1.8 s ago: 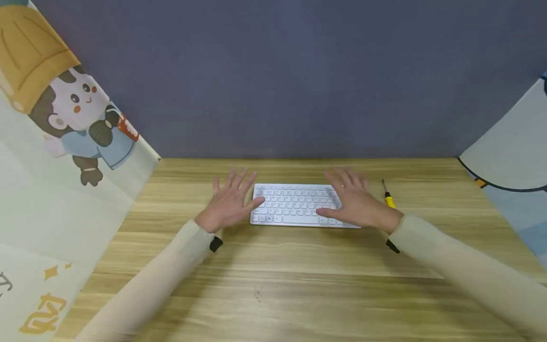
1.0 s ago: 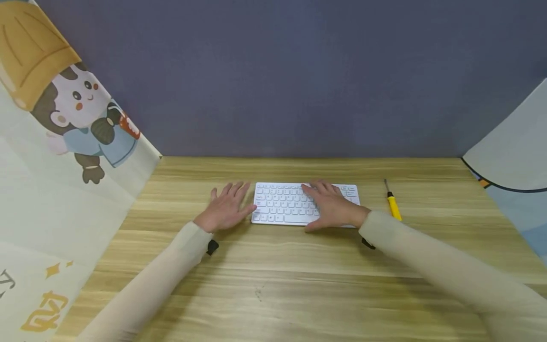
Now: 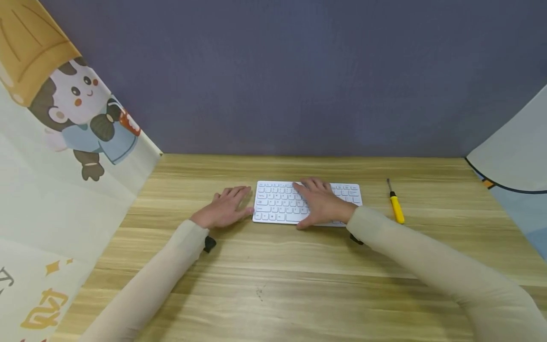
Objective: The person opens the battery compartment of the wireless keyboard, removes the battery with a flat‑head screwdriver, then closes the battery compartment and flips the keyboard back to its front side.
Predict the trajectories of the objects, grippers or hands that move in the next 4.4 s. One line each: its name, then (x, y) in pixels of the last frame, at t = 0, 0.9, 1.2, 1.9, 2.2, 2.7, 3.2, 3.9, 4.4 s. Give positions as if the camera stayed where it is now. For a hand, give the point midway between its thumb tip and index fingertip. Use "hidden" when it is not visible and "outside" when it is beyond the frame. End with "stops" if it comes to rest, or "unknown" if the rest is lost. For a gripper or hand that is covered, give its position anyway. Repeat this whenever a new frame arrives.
white wireless keyboard: (308, 203) (308, 204) (308, 204) (304, 200) (300, 197) (295, 191) (282, 182) (279, 179) (287, 177)
left hand: (253, 198) (257, 203) (258, 203) (254, 198) (249, 192) (247, 176) (243, 155) (252, 141) (273, 137)
right hand: (297, 206) (292, 205) (292, 205) (292, 200) (291, 197) (287, 189) (281, 181) (282, 176) (290, 172)

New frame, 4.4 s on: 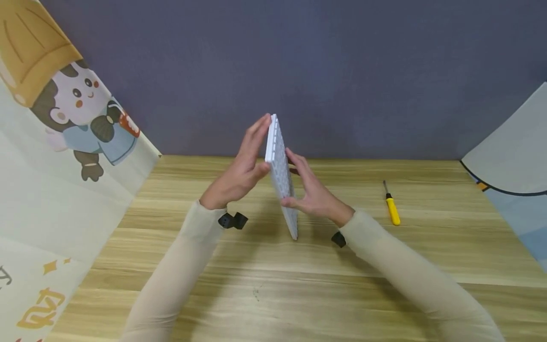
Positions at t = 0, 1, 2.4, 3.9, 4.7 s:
white wireless keyboard: (283, 178) (294, 176) (310, 175) (340, 187) (343, 194)
left hand: (270, 138) (290, 141) (314, 151) (330, 193) (324, 205)
right hand: (286, 172) (302, 156) (328, 137) (389, 161) (399, 177)

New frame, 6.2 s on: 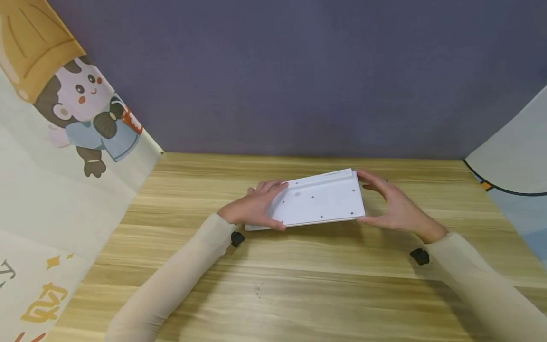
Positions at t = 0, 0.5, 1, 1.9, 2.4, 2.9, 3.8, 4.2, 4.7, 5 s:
white wireless keyboard: (306, 200) (301, 203) (297, 206) stops
left hand: (289, 207) (285, 208) (283, 209) (284, 210) (284, 210) (279, 209) (275, 209) (274, 210) unknown
right hand: (362, 198) (354, 203) (348, 209) (342, 213) (331, 195) (322, 190) (325, 193) stops

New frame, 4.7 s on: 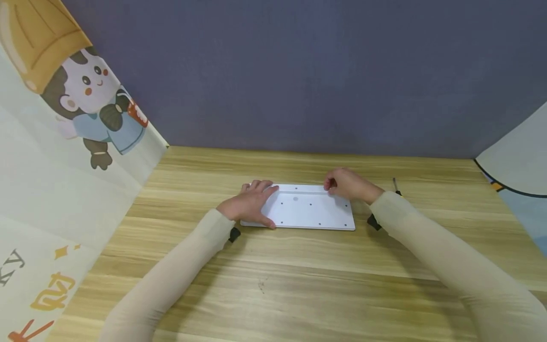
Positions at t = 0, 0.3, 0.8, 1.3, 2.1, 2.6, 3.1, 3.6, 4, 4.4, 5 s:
right hand: (331, 193) (331, 193) (330, 193) (330, 194) (331, 192) (332, 188) (334, 180) (330, 178) (328, 179) (328, 179) (339, 179)

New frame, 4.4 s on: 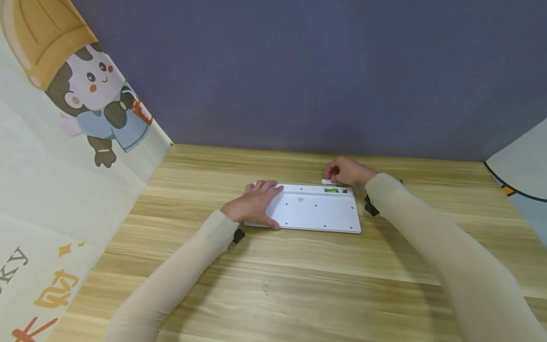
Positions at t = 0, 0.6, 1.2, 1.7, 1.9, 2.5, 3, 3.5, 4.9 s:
yellow-handled screwdriver: (415, 204) (415, 204) (415, 204) (415, 204) (415, 204) (415, 211) (406, 195) (403, 179) (378, 220)
right hand: (334, 181) (345, 181) (376, 186) (394, 198) (404, 203) (413, 208) (409, 195) (395, 183) (372, 183)

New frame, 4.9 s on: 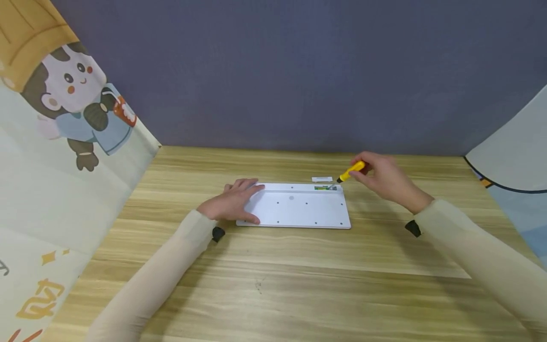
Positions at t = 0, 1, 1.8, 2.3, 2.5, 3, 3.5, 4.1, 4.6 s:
yellow-handled screwdriver: (345, 176) (334, 163) (348, 168) (350, 169) (349, 170) (348, 173) (356, 150) (360, 132) (362, 144)
right hand: (355, 172) (341, 158) (359, 165) (361, 167) (361, 168) (359, 171) (368, 146) (370, 128) (372, 148)

